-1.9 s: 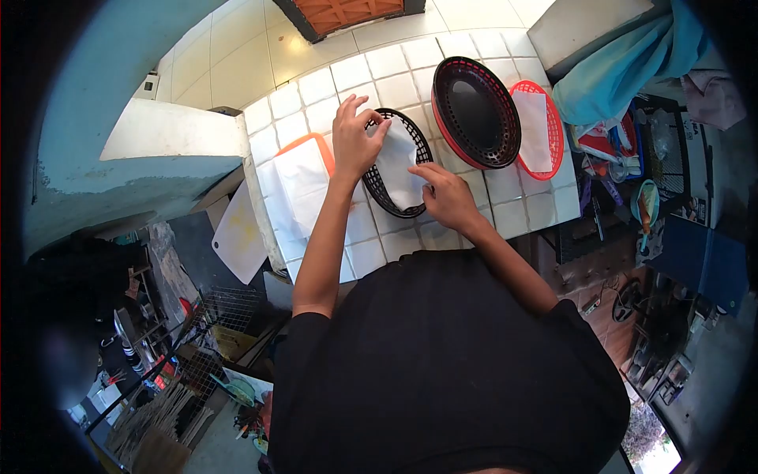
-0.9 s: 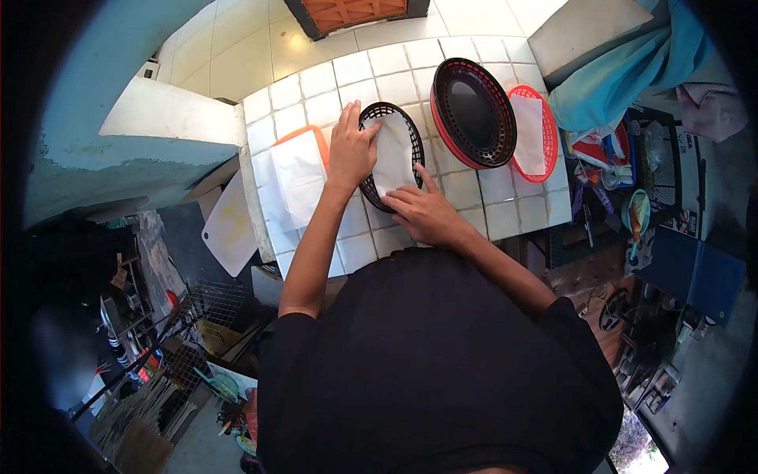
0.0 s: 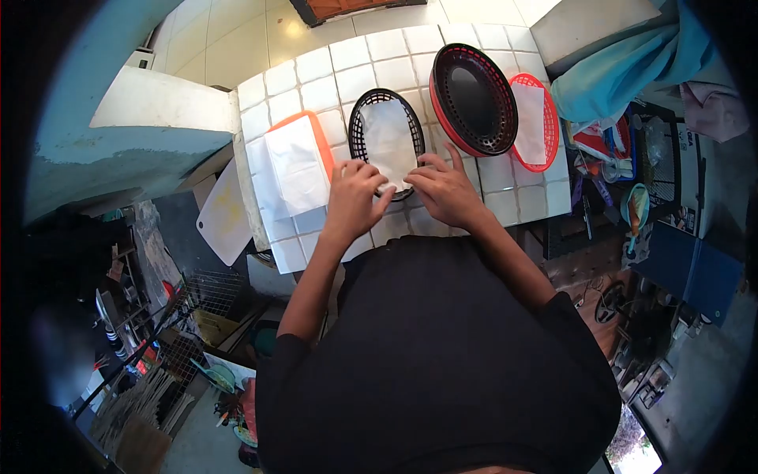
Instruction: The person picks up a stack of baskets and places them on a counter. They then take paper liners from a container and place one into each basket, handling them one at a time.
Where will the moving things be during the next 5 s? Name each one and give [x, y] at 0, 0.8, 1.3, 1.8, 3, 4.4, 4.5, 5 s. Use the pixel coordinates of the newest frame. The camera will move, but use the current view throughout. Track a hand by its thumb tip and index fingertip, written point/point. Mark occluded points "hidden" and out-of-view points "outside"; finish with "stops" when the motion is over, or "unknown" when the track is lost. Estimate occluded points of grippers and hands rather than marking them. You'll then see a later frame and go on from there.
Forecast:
black oval plastic basket: [386, 143] [386, 143] [386, 143] [386, 143] [389, 148] [386, 159] [386, 157] [435, 144]
white paper liner: [388, 143] [396, 143] [397, 146] [392, 145] [393, 149] [389, 159] [390, 157] [439, 145]
left hand: [390, 190]/[384, 184] [388, 144]/[390, 131] [383, 139]/[379, 124] [370, 112]/[363, 99] [363, 120]/[352, 115] [356, 162]/[343, 150] [357, 162]/[342, 149] [376, 161]/[360, 137]
right hand: [421, 189]/[408, 178] [411, 195]/[407, 187] [413, 192]/[412, 184] [404, 205]/[395, 191] [426, 171]/[431, 170] [425, 169]/[427, 168] [426, 169]/[429, 169] [485, 168]/[487, 166]

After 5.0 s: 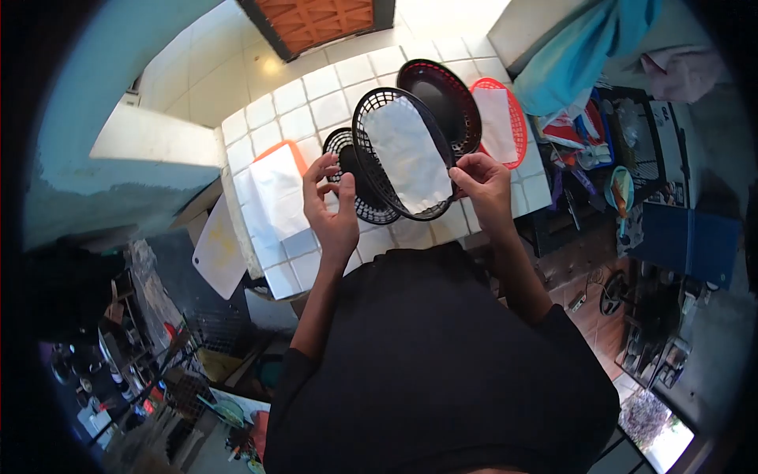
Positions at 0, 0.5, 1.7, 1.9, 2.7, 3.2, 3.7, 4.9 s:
black oval plastic basket: [404, 154] [510, 117] [498, 119] stops
white paper liner: [406, 154] [510, 118] [495, 119] [494, 126] stops
left hand: [349, 175]/[332, 155] [333, 179]/[322, 168] [332, 186]/[319, 177] [313, 199]/[303, 191] [260, 238]/[255, 240] [252, 236]/[252, 238] [259, 227]/[253, 224] [263, 222]/[259, 205]
right hand: [453, 169]/[455, 168] [539, 140]/[542, 139] [498, 129]/[500, 111] [494, 125]/[494, 107] [354, 206]/[345, 202] [300, 239]/[286, 224] [293, 234]/[268, 214] [277, 207]/[281, 207]

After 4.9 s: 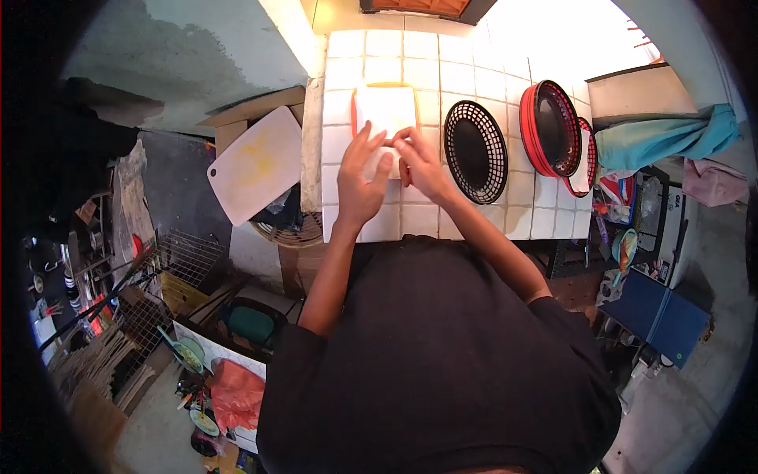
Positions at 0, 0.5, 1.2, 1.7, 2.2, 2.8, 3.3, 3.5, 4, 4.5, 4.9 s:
left hand: [382, 152]/[380, 132] [349, 145]/[351, 144] [365, 135]/[363, 137] [365, 131]/[361, 132] [365, 131]/[360, 134] [366, 129]/[362, 131] [367, 130]/[362, 130] [365, 129]/[360, 128] [366, 129]/[362, 128] [362, 128]/[364, 130] [365, 131]/[353, 123]
right hand: [396, 143]/[395, 145] [401, 138]/[413, 128] [400, 143]/[407, 132] [401, 145]/[407, 135] [402, 146]/[407, 137] [402, 146]/[406, 138] [402, 147]/[407, 138] [402, 147]/[407, 139] [402, 147]/[408, 139] [402, 154]/[413, 140] [405, 157]/[417, 124]

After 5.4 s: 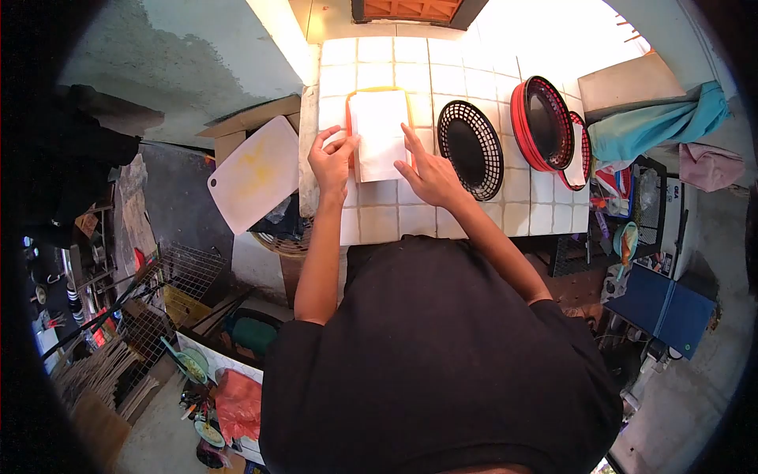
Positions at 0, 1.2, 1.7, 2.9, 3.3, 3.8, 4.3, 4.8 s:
white paper liner: [380, 135] [380, 133] [372, 134] [361, 145] [357, 143] [344, 143] [298, 153] [394, 181]
left hand: [356, 136]/[342, 128] [370, 150]/[361, 140] [392, 170]/[346, 136] [332, 157]/[333, 154] [333, 157]/[332, 150] [316, 156]/[315, 148] [305, 163]/[293, 147] [364, 172]/[364, 154]
right hand: [397, 164]/[409, 124] [399, 140]/[389, 137] [388, 157]/[384, 148] [405, 153]/[413, 148] [395, 158]/[407, 162] [398, 159]/[403, 163] [395, 160]/[399, 163] [470, 135]/[433, 137]

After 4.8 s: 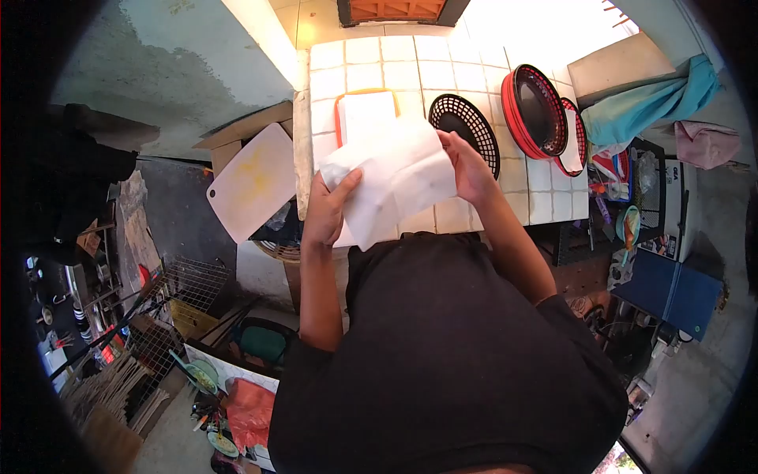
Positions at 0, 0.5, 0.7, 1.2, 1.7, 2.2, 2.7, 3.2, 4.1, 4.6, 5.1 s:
white paper liner: [388, 178] [390, 171] [392, 173] [397, 171] [399, 187] [395, 186] [403, 172] [407, 159] [398, 152] stops
left hand: [357, 171]/[356, 153] [361, 182]/[361, 170] [360, 171]/[360, 159] [355, 171]/[362, 162] [346, 190]/[356, 185] [326, 181]/[353, 188] [358, 161]/[359, 141] [356, 151]/[369, 148] [396, 135]/[397, 135] [377, 140]/[374, 137] [371, 141]/[365, 127]
right hand: [461, 127]/[424, 132] [422, 163]/[414, 152] [427, 173]/[419, 162] [439, 154]/[429, 147] [475, 176]/[456, 176] [464, 166]/[445, 172] [448, 159]/[440, 141] [439, 172]/[436, 136] [429, 164]/[424, 142] [431, 144]/[430, 142] [434, 144]/[433, 142]

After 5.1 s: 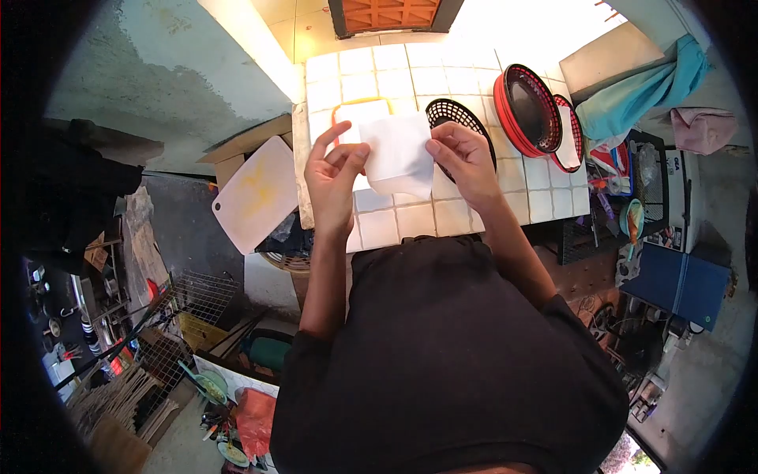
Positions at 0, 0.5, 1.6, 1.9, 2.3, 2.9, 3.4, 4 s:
white paper liner: [397, 154] [383, 181] [394, 161] [399, 168] [402, 182] [434, 160] [457, 145] [463, 141]
left hand: [365, 147]/[359, 134] [332, 161]/[393, 153] [380, 155]/[384, 152] [383, 143]/[380, 138] [423, 157]/[413, 158] [437, 95]/[427, 105] [462, 98]/[447, 97] [454, 113]/[456, 102]
right hand: [426, 147]/[425, 145] [390, 226]/[381, 221] [418, 158]/[409, 163] [423, 149]/[415, 159] [412, 167]/[406, 169] [461, 175]/[455, 177] [483, 163]/[483, 158] [482, 163]/[485, 159]

